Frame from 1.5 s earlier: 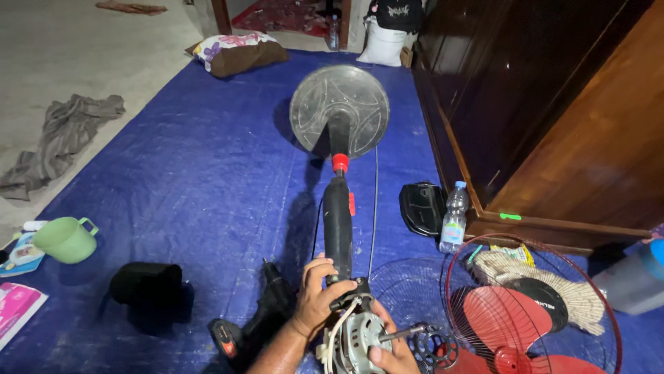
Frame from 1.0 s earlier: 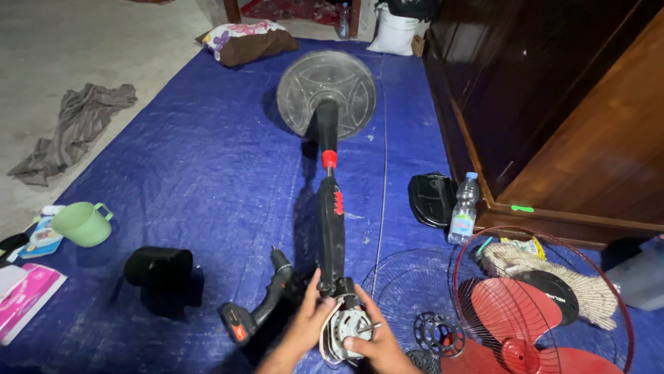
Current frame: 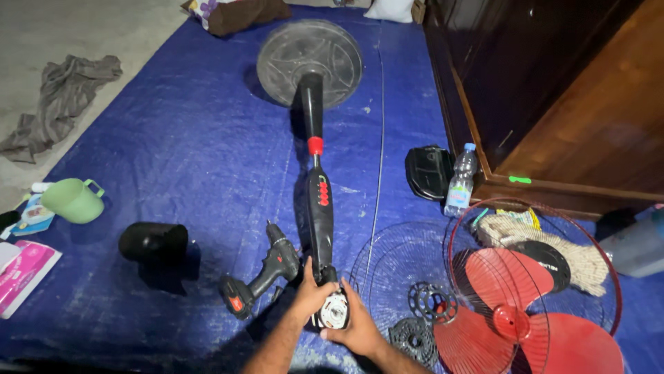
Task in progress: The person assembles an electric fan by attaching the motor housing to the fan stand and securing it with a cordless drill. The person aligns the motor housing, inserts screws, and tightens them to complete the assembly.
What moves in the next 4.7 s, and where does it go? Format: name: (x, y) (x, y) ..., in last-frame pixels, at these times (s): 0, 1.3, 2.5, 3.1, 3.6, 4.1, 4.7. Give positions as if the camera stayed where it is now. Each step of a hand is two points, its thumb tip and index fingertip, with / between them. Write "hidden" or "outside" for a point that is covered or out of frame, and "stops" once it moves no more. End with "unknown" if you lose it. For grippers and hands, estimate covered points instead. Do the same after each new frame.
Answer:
left hand: (336, 285)/(308, 258) (337, 288)/(308, 263) (328, 282)/(310, 257) (328, 280)/(318, 265) (324, 282)/(313, 272) (320, 286)/(310, 273) (319, 270)/(297, 247)
right hand: (323, 335)/(344, 280) (324, 343)/(348, 288) (320, 318)/(340, 276) (324, 316)/(342, 276) (321, 315)/(340, 273) (321, 312)/(335, 272) (320, 303)/(321, 258)

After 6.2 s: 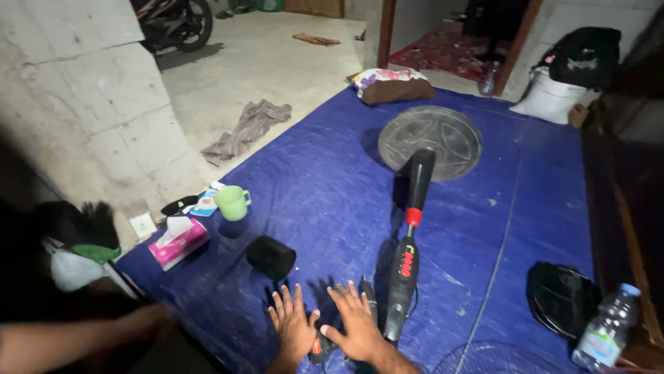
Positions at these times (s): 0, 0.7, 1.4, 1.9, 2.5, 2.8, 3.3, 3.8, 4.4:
black cup-shaped motor housing: (271, 257) (271, 257) (271, 257) (304, 260) (356, 283) (372, 300) (374, 317) (349, 339) outside
left hand: (317, 312)/(295, 286) (299, 286)/(279, 258) (291, 267)/(276, 239) (294, 275)/(297, 255) (343, 288)/(341, 267) (358, 314)/(354, 278) (373, 356)/(348, 282) (342, 346)/(334, 307) outside/(323, 345)
right hand: (324, 331)/(332, 289) (305, 289)/(315, 256) (299, 274)/(312, 244) (306, 276)/(317, 242) (384, 288)/(385, 271) (400, 309)/(401, 292) (409, 321)/(402, 311) outside/(408, 358) outside/(392, 355)

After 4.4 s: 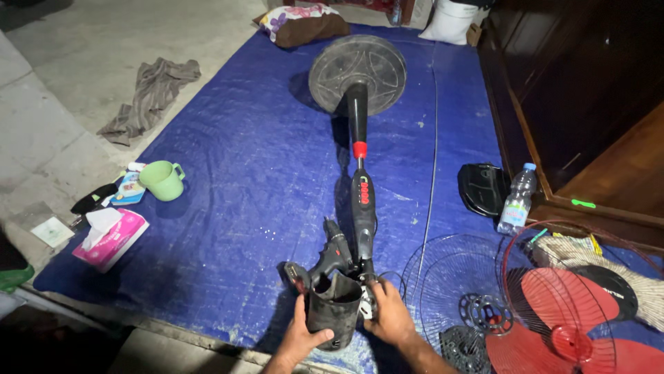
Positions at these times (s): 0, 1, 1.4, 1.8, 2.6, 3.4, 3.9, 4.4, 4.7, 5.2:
black pedestal fan stand with motor: (362, 185) (363, 180) (367, 178) (366, 176) (367, 174) stops
black cup-shaped motor housing: (334, 310) (333, 324) (338, 328) (333, 319) (349, 338) (348, 313) (352, 312) (363, 310) (369, 307) (369, 305)
left hand: (331, 332)/(305, 293) (332, 351)/(313, 317) (338, 353)/(312, 312) (342, 342)/(311, 311) (327, 334)/(327, 314) (325, 294)/(346, 292) (329, 288)/(352, 285) (339, 283)/(363, 274) stops
right hand: (367, 322)/(370, 278) (359, 316)/(370, 274) (358, 316)/(371, 273) (355, 312)/(371, 268) (354, 309)/(371, 266) (353, 303)/(371, 261) (354, 304)/(371, 259) (357, 302)/(376, 252) (364, 301)/(378, 253) (374, 288)/(378, 270)

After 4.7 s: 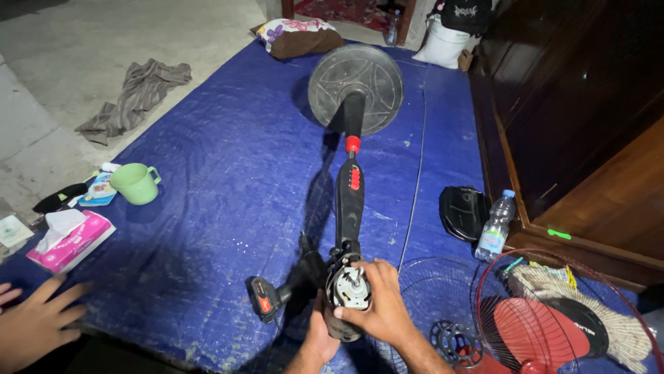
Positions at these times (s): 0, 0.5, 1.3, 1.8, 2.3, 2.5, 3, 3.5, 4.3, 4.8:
black pedestal fan stand with motor: (351, 175) (350, 178) (353, 179) (354, 183) (352, 193) (350, 198) (354, 200) stops
black cup-shaped motor housing: (343, 320) (343, 319) (345, 319) (344, 326) (345, 330) (344, 333) (347, 331) (349, 336) hidden hidden
left hand: (320, 292)/(346, 285) (320, 295)/(346, 289) (326, 287)/(350, 283) (323, 295)/(347, 292) (324, 300)/(341, 300) (327, 301)/(340, 301) (337, 316)/(337, 298) (343, 319)/(340, 300) (353, 319)/(354, 289) (353, 319)/(352, 288)
right hand: (337, 314)/(354, 265) (348, 300)/(353, 281) (358, 295)/(361, 285) (356, 305)/(361, 293) (353, 323)/(356, 310) (350, 332)/(354, 319) (356, 332)/(359, 317) (357, 337)/(359, 320) (346, 338)/(358, 297) (347, 335)/(358, 296)

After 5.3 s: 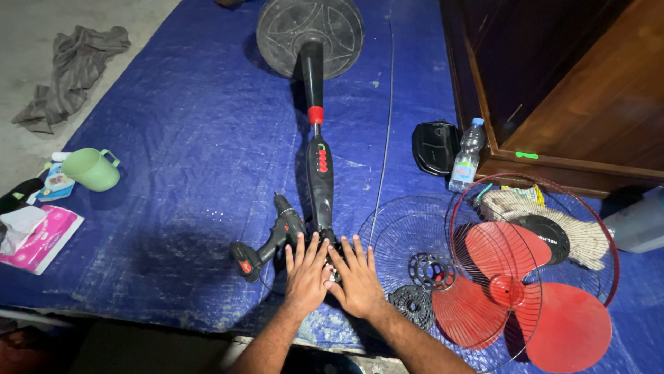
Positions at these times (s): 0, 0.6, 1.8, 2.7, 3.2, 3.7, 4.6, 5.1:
round slotted motor cover plate: (410, 308) (410, 308) (413, 306) (406, 306) (402, 307) (364, 274) (339, 264) (361, 259)
left hand: (329, 267)/(325, 240) (330, 267)/(326, 240) (328, 266)/(325, 242) (328, 270)/(325, 244) (326, 272)/(326, 245) (331, 278)/(323, 246) (320, 260)/(320, 251) (337, 261)/(335, 251)
right hand: (325, 283)/(331, 246) (326, 282)/(332, 245) (368, 312)/(366, 288) (398, 331)/(390, 298) (399, 335)/(389, 297) (361, 304)/(371, 260) (340, 297)/(351, 254) (383, 264)/(363, 257)

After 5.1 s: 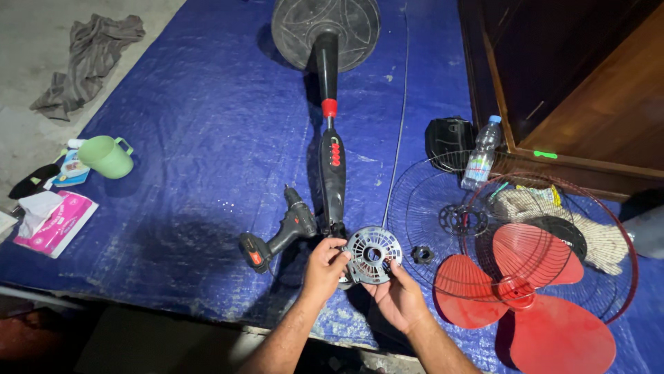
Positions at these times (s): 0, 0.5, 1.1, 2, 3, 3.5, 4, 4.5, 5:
black cup-shaped motor housing: (352, 266) (352, 266) (352, 266) (352, 266) (356, 257) (354, 263) (346, 281) stops
round slotted motor cover plate: (372, 255) (383, 260) (397, 259) (414, 266) (384, 285) (396, 258) (367, 246) (354, 248) (353, 254)
left hand: (348, 255)/(346, 245) (358, 258)/(357, 247) (380, 263)/(380, 256) (380, 269)/(384, 256) (356, 268)/(346, 243) (351, 271)/(348, 250) (342, 262)/(341, 242) (332, 256)/(332, 242) (319, 248)/(323, 234)
right hand: (394, 260)/(375, 252) (397, 263)/(382, 255) (407, 265)/(399, 255) (414, 276)/(411, 264) (376, 312)/(400, 273) (404, 267)/(397, 258) (381, 250)/(369, 252) (371, 249)/(366, 243) (371, 266)/(372, 239)

